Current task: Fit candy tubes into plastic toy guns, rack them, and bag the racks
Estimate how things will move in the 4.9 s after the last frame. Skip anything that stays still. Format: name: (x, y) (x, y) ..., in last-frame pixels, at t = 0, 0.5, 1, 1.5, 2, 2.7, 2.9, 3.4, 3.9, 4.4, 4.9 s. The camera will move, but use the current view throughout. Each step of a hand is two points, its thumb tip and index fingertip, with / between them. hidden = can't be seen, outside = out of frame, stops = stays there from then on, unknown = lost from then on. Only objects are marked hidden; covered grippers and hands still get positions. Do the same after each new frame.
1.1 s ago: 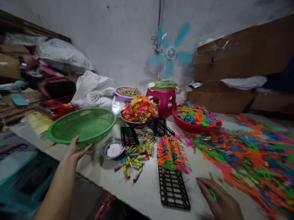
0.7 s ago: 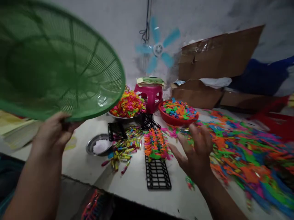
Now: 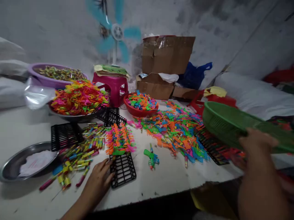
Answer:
green plastic basket: (246, 127) (216, 118) (216, 118) (216, 118) (216, 118) hidden hidden hidden hidden hidden hidden
green toy gun with orange trigger: hidden hidden hidden hidden (147, 121) (94, 159) (105, 158) (115, 159) (115, 159) (118, 159) (114, 156)
green toy gun with blue trigger: (152, 157) (152, 157) (152, 157) (152, 157) (152, 157) (152, 157) (152, 157) (158, 147) (128, 152) (129, 149) (130, 151)
left hand: (113, 171)/(113, 162) (118, 173)/(116, 161) (116, 156)/(114, 156) (116, 157)/(114, 159) (118, 169)/(119, 167) (100, 166)/(101, 166) (108, 165)/(107, 163) (114, 162)/(114, 166) (115, 162)/(116, 161) (118, 160)/(119, 161) (116, 160)/(116, 160)
right hand: (241, 135)/(242, 136) (166, 140)/(160, 137) (141, 154)/(138, 153) (130, 155)/(129, 153) (145, 124)/(146, 128) (153, 155)/(154, 159) (153, 154)/(148, 151) (153, 157)/(150, 157) (132, 157)/(131, 157) (130, 154)/(131, 152) (131, 155)/(131, 156)

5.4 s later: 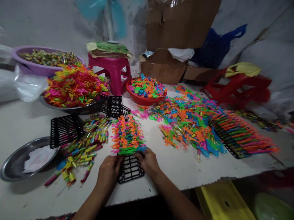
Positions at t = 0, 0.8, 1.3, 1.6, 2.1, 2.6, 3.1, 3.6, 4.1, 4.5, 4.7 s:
green toy gun with orange trigger: hidden (147, 164) (99, 165) (120, 162) (116, 164) (112, 167) (115, 161) (121, 158) (119, 155) (123, 157) (120, 155)
orange toy gun with pink trigger: hidden hidden (170, 132) (163, 161) (147, 157) (147, 151) (145, 154) (142, 156) (139, 152) stops
left hand: (122, 158)/(121, 159) (141, 191)/(145, 187) (109, 173)/(110, 171) (122, 163)/(123, 162) (120, 164)/(121, 163) (118, 165)/(119, 161) (121, 160)/(121, 159) (122, 161)/(121, 158) (123, 159)/(120, 161) stops
right hand: (138, 152)/(137, 151) (143, 191)/(134, 192) (175, 132)/(176, 135) (146, 160)/(148, 157) (137, 157)/(139, 154) (136, 157)/(138, 150) (137, 156)/(138, 153) (136, 156)/(137, 156) (135, 156)/(135, 152) (136, 154)/(135, 150) (136, 154)/(136, 151)

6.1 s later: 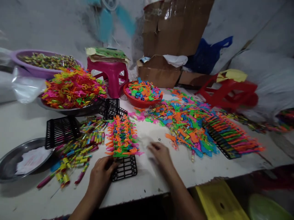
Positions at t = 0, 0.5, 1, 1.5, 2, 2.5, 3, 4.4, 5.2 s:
orange toy gun with blue trigger: hidden (151, 158) (156, 165) (162, 174) (111, 195) (112, 175) (116, 165) (117, 155) hidden
orange toy gun with green trigger: hidden (160, 143) (162, 147) (164, 151) (175, 144) (137, 158) (132, 154) (131, 151) (131, 151)
blue toy gun with orange trigger: hidden hidden (161, 162) (161, 162) (161, 162) (161, 162) (161, 162) (155, 156) (106, 173)
left hand: (117, 161)/(114, 159) (136, 180)/(143, 174) unknown
right hand: (150, 145)/(151, 142) (155, 158)/(153, 153) (156, 144)/(161, 149) (165, 140)/(169, 144) (168, 151)/(166, 149) (135, 159)/(136, 158) (132, 157)/(133, 154) (151, 162)/(149, 162) (159, 135)/(159, 135)

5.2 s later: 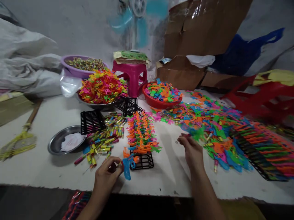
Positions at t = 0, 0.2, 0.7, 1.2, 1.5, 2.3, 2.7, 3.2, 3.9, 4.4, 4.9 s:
blue toy gun with orange trigger: (128, 163) (120, 162) (137, 158) (134, 155) (135, 154) (138, 154) hidden hidden hidden hidden hidden
blue and green toy gun: (197, 133) (168, 154) (153, 152) (152, 155) (151, 153) (150, 154) hidden hidden hidden hidden hidden
green and blue toy gun: hidden hidden hidden hidden hidden (215, 155) (149, 156) (118, 163) (122, 170) (133, 164) (130, 159)
orange toy gun with green trigger: hidden hidden hidden hidden hidden hidden hidden (208, 138) (171, 150) (161, 159) (157, 156)
left hand: (124, 164)/(122, 164) (129, 163)/(127, 159) (136, 160)/(135, 160) (135, 158)/(135, 158) (136, 159)/(134, 159) (134, 167)/(132, 160) (166, 170)/(168, 168) (126, 172)/(127, 169) (123, 174)/(126, 170) (133, 166)/(135, 162) (132, 164)/(132, 160)
right hand: (179, 137)/(177, 138) (159, 157)/(159, 156) (151, 157)/(150, 156) (151, 157)/(149, 155) (150, 157)/(148, 156) (210, 156)/(214, 157) (165, 169)/(157, 165) (199, 136)/(205, 139) (176, 155)/(177, 155) (154, 161)/(153, 160) (153, 160)/(154, 157)

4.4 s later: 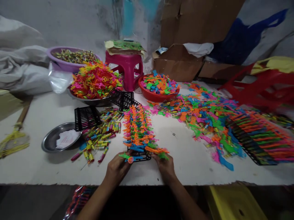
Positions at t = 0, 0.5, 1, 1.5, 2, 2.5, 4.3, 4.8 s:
green and blue toy gun: (130, 158) (127, 153) (131, 150) (132, 152) (135, 148) (133, 149) (136, 150) hidden
orange toy gun with green trigger: (157, 152) (154, 149) (151, 150) (148, 148) (150, 146) (148, 147) (148, 146) hidden
orange toy gun with blue trigger: hidden hidden hidden hidden hidden hidden (178, 106) (184, 136)
left hand: (130, 160)/(131, 155) (129, 158)/(129, 154) (131, 157)/(131, 156) (131, 157)/(131, 157) (131, 156)/(132, 154) (133, 155)/(132, 155) (135, 171)/(139, 170) (143, 175)/(145, 161)
right hand: (151, 154)/(150, 153) (150, 153)/(151, 150) (151, 153)/(149, 150) (147, 152)/(147, 151) (147, 150)/(146, 150) (149, 152)/(148, 152) (177, 110)/(178, 111) (170, 144)/(171, 148)

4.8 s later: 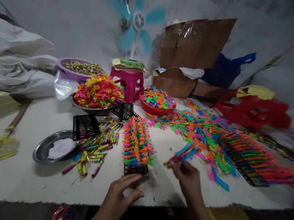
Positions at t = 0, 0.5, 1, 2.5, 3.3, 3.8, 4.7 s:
orange toy gun with blue trigger: (183, 152) (119, 166) (118, 177) (128, 167) (131, 167) stops
orange toy gun with blue trigger: (188, 155) (164, 177) (155, 175) (149, 166) (149, 168) (146, 167) (145, 167)
left hand: (141, 192)/(144, 177) (125, 184)/(126, 179) (123, 181)/(123, 177) (128, 174)/(127, 170) (130, 172)/(128, 168) (129, 170)/(129, 167) (128, 170)/(128, 169)
right hand: (169, 160)/(170, 164) (152, 181)/(149, 174) (151, 174)/(149, 170) (144, 168)/(146, 166) (144, 169)/(145, 166) stops

